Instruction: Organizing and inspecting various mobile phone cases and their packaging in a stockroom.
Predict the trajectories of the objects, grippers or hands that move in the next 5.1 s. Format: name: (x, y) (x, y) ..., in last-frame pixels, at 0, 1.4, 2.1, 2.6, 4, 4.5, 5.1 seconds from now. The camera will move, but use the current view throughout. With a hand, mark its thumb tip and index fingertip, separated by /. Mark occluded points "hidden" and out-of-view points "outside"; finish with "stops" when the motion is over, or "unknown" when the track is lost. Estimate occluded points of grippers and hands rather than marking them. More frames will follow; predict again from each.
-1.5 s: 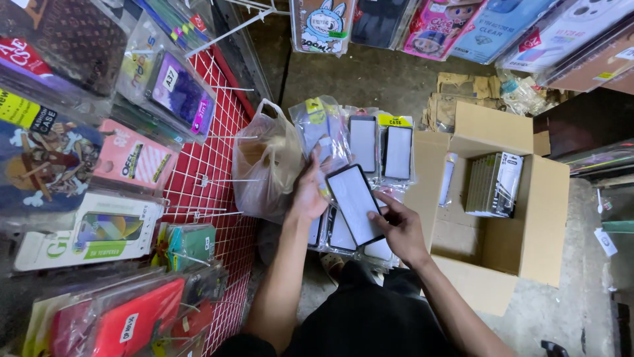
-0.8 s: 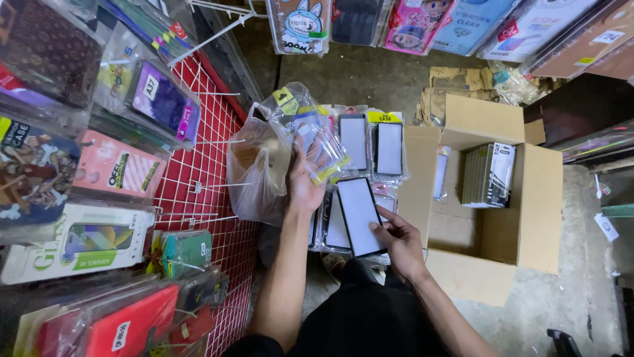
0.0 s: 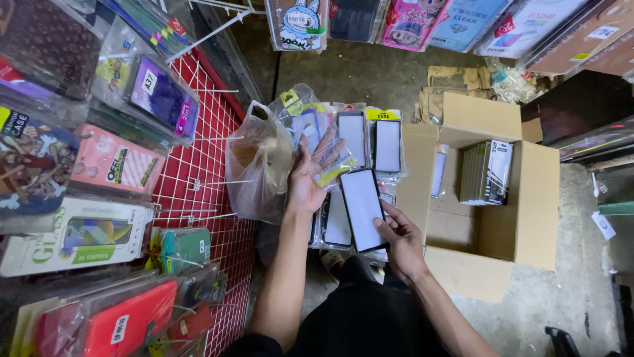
black-rimmed phone case with white insert: (364, 209) (362, 214) (368, 203) (372, 199) (357, 173) (343, 169) (351, 144)
clear plastic sleeve with yellow tab: (317, 135) (323, 137) (320, 133) (330, 134) (332, 129) (332, 135) (349, 130)
left hand: (301, 147)/(310, 126) (315, 146)/(323, 129) (326, 154)/(333, 133) (336, 158)/(348, 142) (351, 168)/(357, 160) (334, 162)/(333, 142) (355, 176)/(362, 158)
right hand: (377, 221)/(378, 202) (379, 222)/(379, 203) (384, 210)/(385, 191) (390, 205)/(393, 190) (379, 182)/(383, 175) (358, 215)/(362, 191) (367, 192)/(388, 154)

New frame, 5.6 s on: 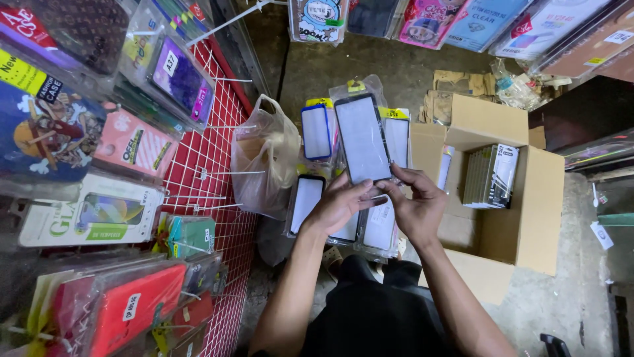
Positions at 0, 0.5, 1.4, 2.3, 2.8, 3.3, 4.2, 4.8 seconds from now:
black-rimmed phone case with white insert: (363, 140) (368, 148) (386, 159) (416, 156) (425, 165) (422, 170) (485, 181) (443, 180)
clear plastic sleeve with yellow tab: (362, 132) (367, 142) (386, 151) (418, 148) (427, 157) (423, 163) (486, 175) (443, 175)
left hand: (366, 180)/(374, 165) (356, 163)/(361, 166) (373, 181)/(376, 182) (401, 198)/(393, 197) (407, 194)/(396, 177) (415, 200)/(415, 195) (467, 199)/(465, 200) (427, 201)/(425, 201)
right hand: (383, 185)/(393, 167) (392, 191)/(399, 177) (409, 201)/(409, 197) (430, 190)/(432, 198) (433, 199)/(446, 207) (432, 204)/(448, 187) (500, 206)/(495, 201) (459, 198)/(456, 193)

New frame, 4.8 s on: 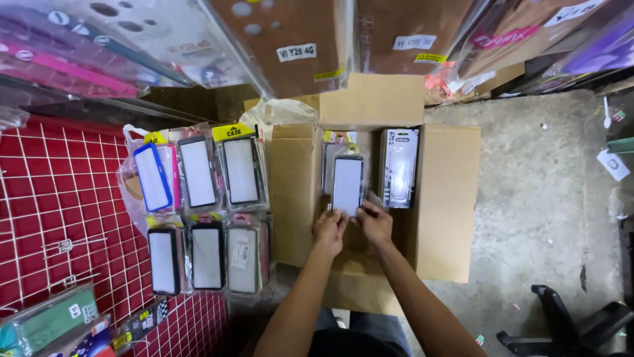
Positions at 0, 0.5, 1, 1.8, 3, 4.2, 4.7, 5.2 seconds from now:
black-rimmed phone case with white insert: (347, 185) (339, 172) (338, 171) (309, 203) stops
clear plastic sleeve with yellow tab: (347, 179) (339, 166) (339, 165) (311, 197) stops
silver patterned phone case with barcode insert: (242, 260) (242, 260) (242, 260) (242, 260) (255, 263) (267, 243) (275, 237) (274, 228)
clear plastic sleeve with pink tab: hidden hidden hidden hidden hidden (246, 259) (242, 260) (233, 257)
left hand: (338, 210)/(336, 210) (335, 198)/(336, 196) (345, 197)/(347, 200) (242, 249)/(245, 239) (235, 268)/(231, 247) (239, 254)/(239, 238) (238, 255)/(228, 234) (232, 277)/(241, 267)
right hand: (359, 209)/(360, 201) (352, 192)/(354, 183) (348, 196)/(356, 175) (282, 233)/(283, 220) (257, 270)/(266, 250) (264, 253)/(268, 249) (272, 247)/(276, 235) (271, 240)/(275, 231)

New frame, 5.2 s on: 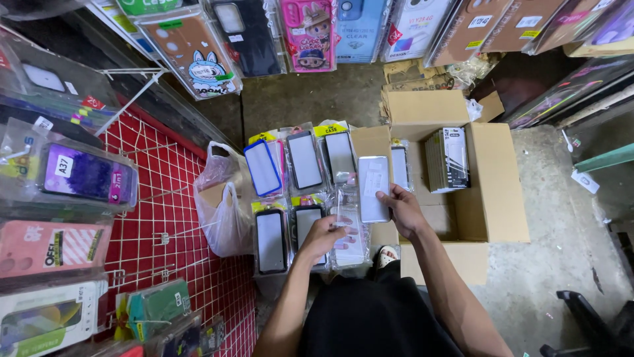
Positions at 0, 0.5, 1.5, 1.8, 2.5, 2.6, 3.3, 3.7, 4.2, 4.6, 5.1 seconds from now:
silver patterned phone case with barcode insert: (373, 189) (346, 200) (346, 208) (348, 208) (356, 210) (357, 209) (361, 208) (365, 195) (377, 184) (356, 168) (355, 185)
clear plastic sleeve with pink tab: (346, 213) (309, 182) (308, 160) (316, 156) (314, 149) (315, 148) (317, 148) (303, 147) (300, 155) (336, 161) (324, 149)
left hand: (349, 230)/(352, 223) (318, 203)/(319, 193) (309, 183)/(321, 169) (311, 181)/(322, 165) (315, 173)/(329, 161) (314, 172)/(330, 160) (315, 174)/(332, 163) (321, 178)/(331, 169) (315, 180)/(324, 171) (345, 192)/(347, 189) (315, 177)/(318, 174)
right hand: (378, 194)/(377, 189) (352, 207)/(353, 201) (356, 232)/(351, 219) (354, 233)/(349, 220) (354, 232)/(359, 196) (358, 233)/(361, 195) (376, 228)/(372, 194) (383, 211)/(384, 186) (390, 202)/(393, 194) (377, 192)/(376, 176) (346, 213)/(375, 157)

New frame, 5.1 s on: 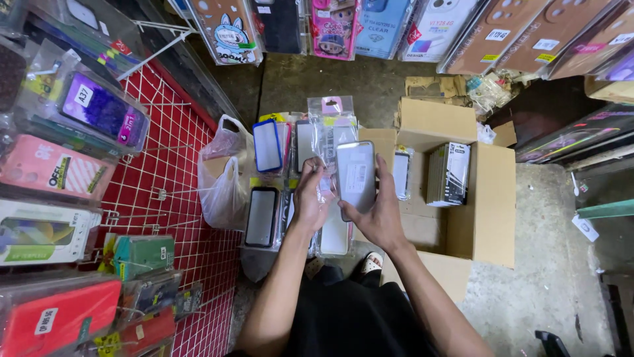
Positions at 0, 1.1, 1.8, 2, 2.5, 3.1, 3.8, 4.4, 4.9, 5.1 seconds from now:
silver patterned phone case with barcode insert: (356, 179) (345, 211) (346, 198) (347, 200) (342, 206) (344, 209) (365, 202) (366, 213) stops
clear plastic sleeve with pink tab: (333, 142) (318, 126) (318, 132) (321, 142) (327, 136) (335, 141) (315, 151) (313, 151) (302, 140) (307, 149)
left hand: (320, 168)/(323, 166) (298, 147)/(309, 144) (323, 149)/(340, 132) (308, 143)/(331, 129) (314, 144)/(341, 130) (317, 143)/(348, 130) (311, 150)/(330, 144) (315, 155)/(329, 150) (307, 167)/(272, 155) (333, 195)/(331, 180)
right hand: (342, 206)/(380, 157) (342, 236)/(353, 187) (347, 225)/(352, 173) (350, 227)/(354, 175) (350, 238)/(344, 175) (351, 241)/(343, 172) (355, 208)/(377, 170) (363, 212)/(362, 179) (359, 218)/(356, 194) (362, 218)/(358, 196)

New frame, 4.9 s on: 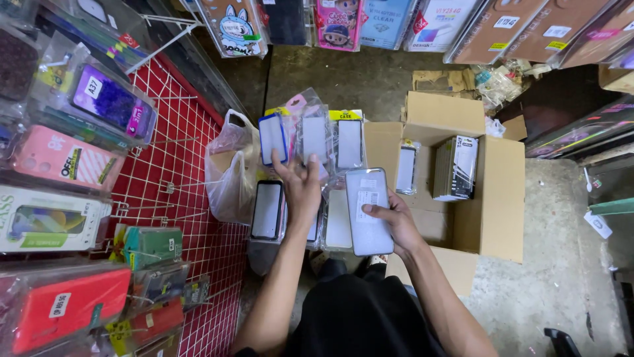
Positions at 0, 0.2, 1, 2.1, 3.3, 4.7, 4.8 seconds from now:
silver patterned phone case with barcode insert: (369, 211) (371, 210) (382, 215) (375, 215) (372, 207) (371, 213) (371, 214)
clear plastic sleeve with pink tab: (309, 131) (313, 141) (326, 156) (325, 144) (346, 153) (336, 144) (337, 144)
left hand: (313, 158)/(279, 146) (339, 187)/(337, 172) (351, 194)/(357, 193) (345, 182)/(343, 181) (344, 177)/(340, 177) (353, 173)/(353, 168) (354, 173)/(353, 168)
right hand: (365, 210)/(362, 187) (368, 210)/(364, 189) (385, 216)/(365, 196) (367, 213)/(383, 170) (367, 197)/(381, 175) (360, 208)/(394, 152) (360, 209)/(394, 152)

